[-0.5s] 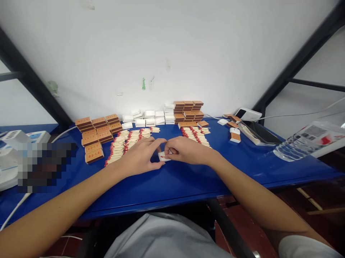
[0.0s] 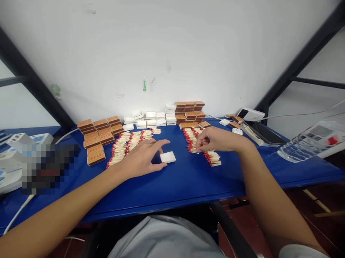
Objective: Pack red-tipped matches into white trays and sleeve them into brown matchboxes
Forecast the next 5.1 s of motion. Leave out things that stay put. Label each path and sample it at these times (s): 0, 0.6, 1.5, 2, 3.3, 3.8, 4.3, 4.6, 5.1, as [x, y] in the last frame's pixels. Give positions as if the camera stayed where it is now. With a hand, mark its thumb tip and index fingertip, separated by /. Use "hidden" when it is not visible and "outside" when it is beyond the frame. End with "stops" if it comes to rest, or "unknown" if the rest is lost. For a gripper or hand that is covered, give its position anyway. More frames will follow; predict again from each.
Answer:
right hand: [198, 152]/[200, 153] [197, 155]/[195, 156] [195, 154]/[196, 154] [191, 154]/[195, 155] [187, 148]/[190, 150] [197, 152]/[196, 154] [197, 153]/[197, 154] [198, 155]/[197, 156] [194, 155]/[196, 157]

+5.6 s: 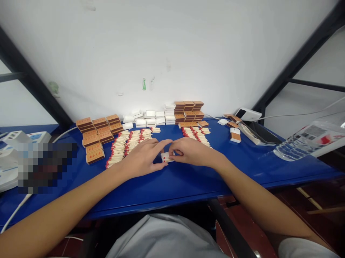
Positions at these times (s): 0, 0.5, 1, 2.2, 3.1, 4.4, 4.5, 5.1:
small bunch of red-tipped matches: hidden [191, 149] [191, 151] [178, 151] hidden hidden hidden hidden
right hand: [172, 158]/[173, 160] [192, 149]/[193, 152] [193, 151]/[193, 153] [181, 152]/[182, 154] [195, 150]/[197, 152] [199, 152]/[197, 154] stops

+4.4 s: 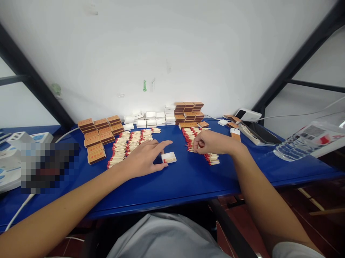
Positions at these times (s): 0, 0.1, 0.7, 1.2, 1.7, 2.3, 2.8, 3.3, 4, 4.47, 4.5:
right hand: [199, 153]/[197, 154] [198, 154]/[197, 155] [199, 153]/[197, 155] [198, 152]/[196, 154] [197, 152]/[196, 154] [196, 153]/[195, 155] [195, 153]/[195, 154] [191, 154]/[194, 155] [181, 147]/[182, 149] [194, 149]/[195, 151] [194, 149]/[195, 151]

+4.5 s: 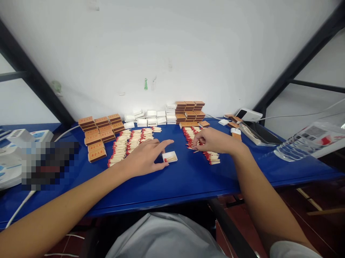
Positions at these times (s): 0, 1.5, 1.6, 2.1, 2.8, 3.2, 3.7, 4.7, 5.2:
small bunch of red-tipped matches: [192, 149] [192, 152] [192, 152] [182, 151] hidden hidden hidden hidden hidden
small bunch of red-tipped matches: hidden hidden hidden hidden [192, 150] [189, 151] [170, 155] hidden hidden
right hand: [195, 149]/[196, 150] [193, 154]/[197, 153] [193, 154]/[196, 154] [185, 151]/[187, 154] [193, 148]/[194, 150] [189, 152]/[191, 153] [170, 157]/[170, 158] [200, 150]/[199, 152] [196, 150]/[196, 152]

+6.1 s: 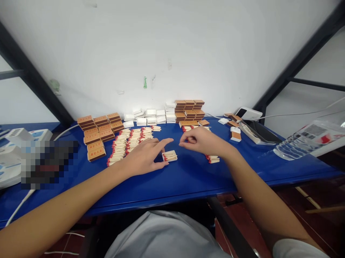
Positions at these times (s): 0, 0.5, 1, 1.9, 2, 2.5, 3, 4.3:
small bunch of red-tipped matches: hidden [193, 146] [193, 147] [192, 150] [189, 149] [184, 154] [184, 157] [171, 155]
right hand: [181, 145]/[183, 147] [196, 148]/[196, 149] [194, 149]/[197, 150] [196, 151]/[196, 152] [192, 150]/[194, 151] [187, 161]/[189, 155] [187, 157]/[188, 158] [176, 154]/[176, 156]

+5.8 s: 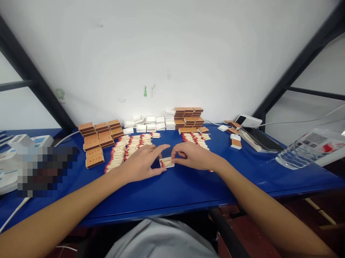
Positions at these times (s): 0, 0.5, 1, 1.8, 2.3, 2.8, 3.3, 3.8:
left hand: [164, 168]/[169, 148] [162, 166]/[168, 148] [166, 168]/[165, 166] [165, 168]/[168, 159] stops
right hand: [173, 161]/[173, 162] [174, 152]/[177, 154] [194, 156]/[197, 158] [197, 156]/[199, 157] [192, 157]/[196, 157] [191, 155]/[194, 156] stops

